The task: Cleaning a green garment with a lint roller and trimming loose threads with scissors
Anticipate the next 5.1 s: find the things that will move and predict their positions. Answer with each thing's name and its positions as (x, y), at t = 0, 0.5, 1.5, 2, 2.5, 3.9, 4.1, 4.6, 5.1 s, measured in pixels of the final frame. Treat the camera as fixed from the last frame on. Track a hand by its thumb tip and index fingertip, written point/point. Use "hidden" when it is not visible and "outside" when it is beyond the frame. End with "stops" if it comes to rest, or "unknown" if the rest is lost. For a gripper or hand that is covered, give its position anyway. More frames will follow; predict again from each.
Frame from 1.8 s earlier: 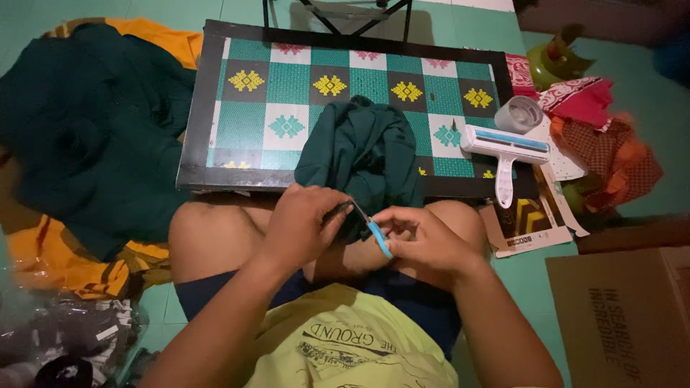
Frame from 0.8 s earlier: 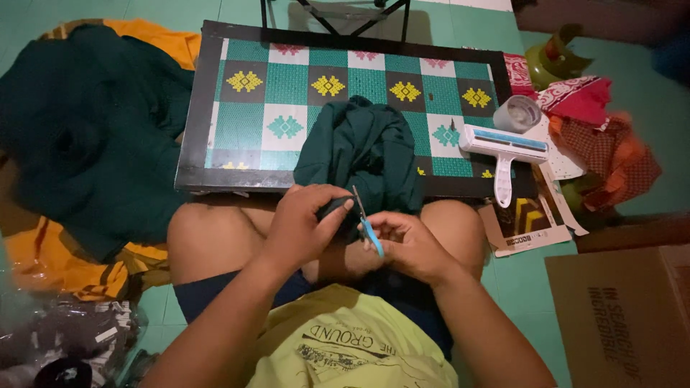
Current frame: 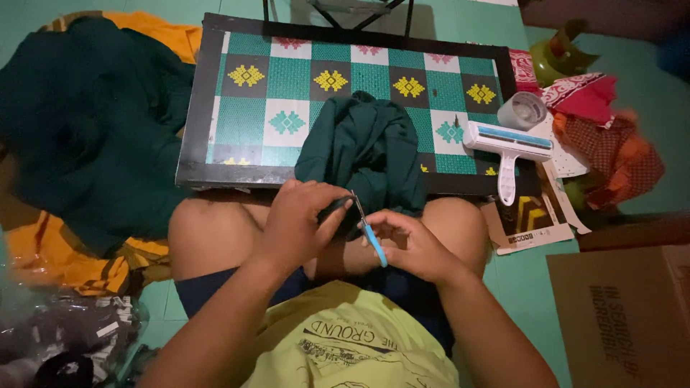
blue-handled scissors: (368, 228) (366, 226) (397, 200) (549, 121) (527, 124) stops
left hand: (345, 208)/(352, 199) (346, 214)/(351, 200) (345, 208)/(350, 197) (332, 198)/(339, 198) (281, 160)/(296, 152) (306, 184)/(294, 167) (295, 196)/(298, 195) (262, 187)/(275, 176) (277, 201)/(279, 179)
right hand: (372, 257)/(362, 224) (372, 251)/(361, 224) (390, 218)/(388, 193) (544, 138)/(559, 120) (445, 145)/(448, 146) (334, 160)/(326, 152) (343, 175)/(335, 158) (374, 167)/(349, 161) (383, 166)/(373, 160)

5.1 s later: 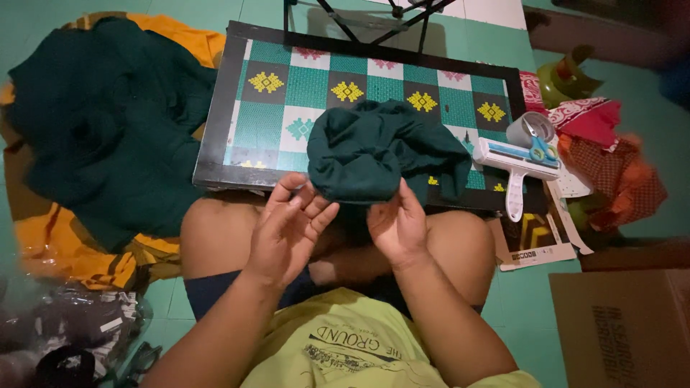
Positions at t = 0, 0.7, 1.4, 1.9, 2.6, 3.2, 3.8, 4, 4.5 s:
dark green garment: (379, 151) (377, 152) (351, 162) (335, 160) (334, 164) (331, 162) (337, 171) stops
left hand: (298, 203)/(300, 181) (282, 181)/(280, 165) (272, 172)/(247, 147) (340, 195)/(347, 185) (349, 216)/(358, 196) (348, 204)/(352, 204) (331, 196)/(332, 201) (331, 193)/(334, 199) (334, 214)/(337, 218)
right hand: (399, 175)/(390, 169) (393, 195)/(388, 188) (451, 169)/(460, 166) (371, 225)/(355, 211) (382, 203)/(390, 173) (379, 213)/(380, 181) (411, 206)/(407, 199) (410, 208)/(403, 202) (414, 208)/(418, 215)

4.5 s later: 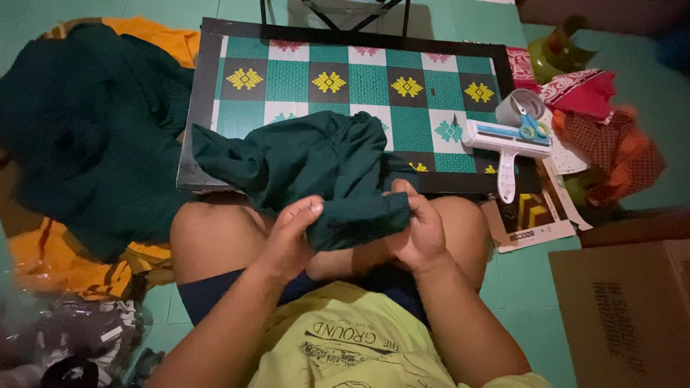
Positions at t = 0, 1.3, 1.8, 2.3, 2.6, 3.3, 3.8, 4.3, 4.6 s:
dark green garment: (318, 169) (320, 164) (322, 163) (315, 164) (311, 161) (308, 152) (296, 145) (289, 145) (287, 145)
left hand: (319, 210)/(322, 214) (292, 190)/(286, 166) (294, 183)/(289, 160) (362, 217)/(365, 198) (372, 217)/(371, 204) (348, 204)/(351, 197) (322, 194)/(321, 194) (302, 192)/(300, 193) (297, 191)/(298, 192)
right hand: (398, 198)/(403, 205) (420, 181)/(419, 149) (418, 176)/(417, 146) (396, 201)/(390, 184) (386, 210)/(380, 205) (359, 201)/(361, 206) (337, 189)/(340, 197) (313, 192)/(320, 192) (312, 190)/(317, 196)

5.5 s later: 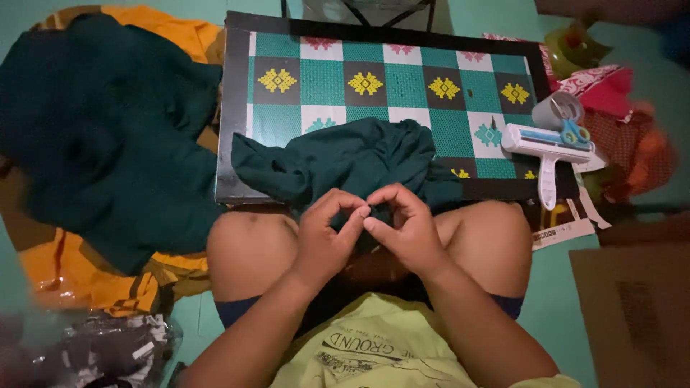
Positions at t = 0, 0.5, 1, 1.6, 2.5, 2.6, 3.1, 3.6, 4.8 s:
dark green garment: (347, 164) (355, 167) (373, 170) (374, 172) (373, 173) (374, 174) (377, 174) (377, 177) (375, 181)
left hand: (365, 208)/(367, 208) (393, 212)/(392, 212) (438, 238)/(431, 210) (410, 223)/(411, 220) (421, 225)/(419, 219) (431, 225)/(430, 208) (425, 215)/(430, 217) (425, 220)/(431, 218) (424, 224)/(429, 222)
right hand: (364, 220)/(373, 201) (397, 221)/(394, 214) (421, 219)/(412, 219) (427, 228)/(433, 218) (425, 227)/(421, 230) (427, 221)/(421, 222) (429, 215)/(434, 196) (436, 215)/(435, 210) (446, 216)/(434, 204)

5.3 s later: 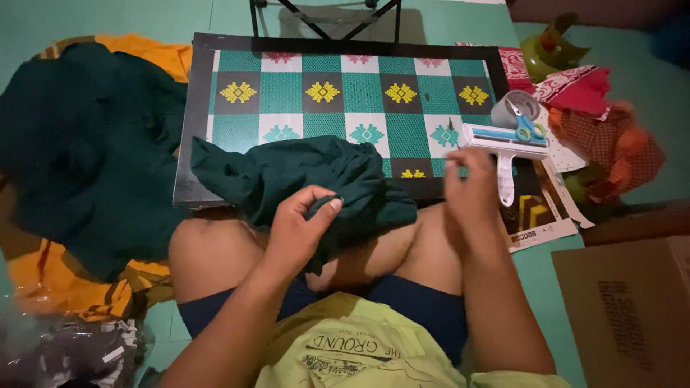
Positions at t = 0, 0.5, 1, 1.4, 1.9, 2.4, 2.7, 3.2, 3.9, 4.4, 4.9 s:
blue-handled scissors: (523, 123) (520, 122) (522, 118) (458, 187) (357, 254) (366, 243) (363, 247) (361, 245) (362, 246) (366, 244) (449, 163)
left hand: (337, 203)/(340, 202) (333, 191)/(337, 189) (338, 198)/(341, 195) (345, 198)/(345, 192) (346, 212)/(349, 207) (353, 217)/(355, 211) (350, 216)/(351, 207) (350, 217)/(350, 213) (353, 216)/(358, 210) (358, 221)/(361, 214) (343, 203)/(345, 200)
right hand: (453, 161)/(447, 157) (526, 134)/(528, 139) (521, 132)/(537, 117) (451, 206)/(434, 184) (384, 281)/(340, 270) (393, 277)/(349, 260) (369, 290)/(345, 272) (393, 277)/(344, 268) (387, 282)/(353, 269) (397, 275)/(350, 268) (451, 192)/(435, 169)

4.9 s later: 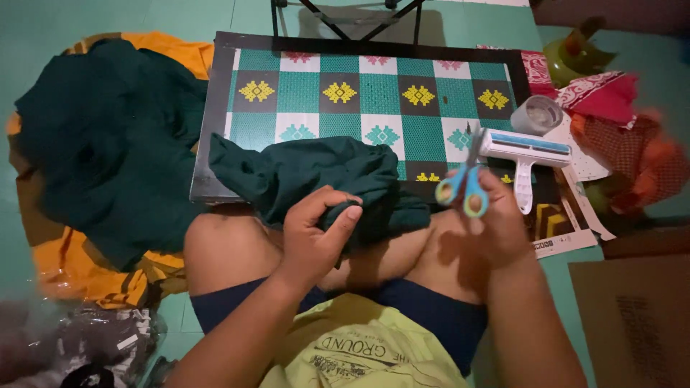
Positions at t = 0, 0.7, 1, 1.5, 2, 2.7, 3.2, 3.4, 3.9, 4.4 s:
blue-handled scissors: (470, 170) (389, 254) (382, 249) (379, 242) (380, 238) (378, 239) (376, 242) (379, 240) (388, 249) (377, 226)
left hand: (359, 206)/(361, 203) (368, 209)/(367, 202) (364, 211)/(364, 202) (363, 208)/(366, 199) (365, 211)/(367, 203) (367, 211)/(370, 200) (364, 211)/(368, 202) (368, 216)/(368, 208) (357, 197)/(359, 189) (352, 195)/(352, 185)
right hand: (469, 200)/(453, 175) (416, 285)/(380, 272) (412, 277)/(373, 267) (407, 269)/(365, 258) (416, 261)/(363, 260) (410, 263)/(363, 262) (406, 266)/(361, 262) (409, 264)/(362, 260) (395, 293)/(362, 266) (376, 253)/(381, 214)

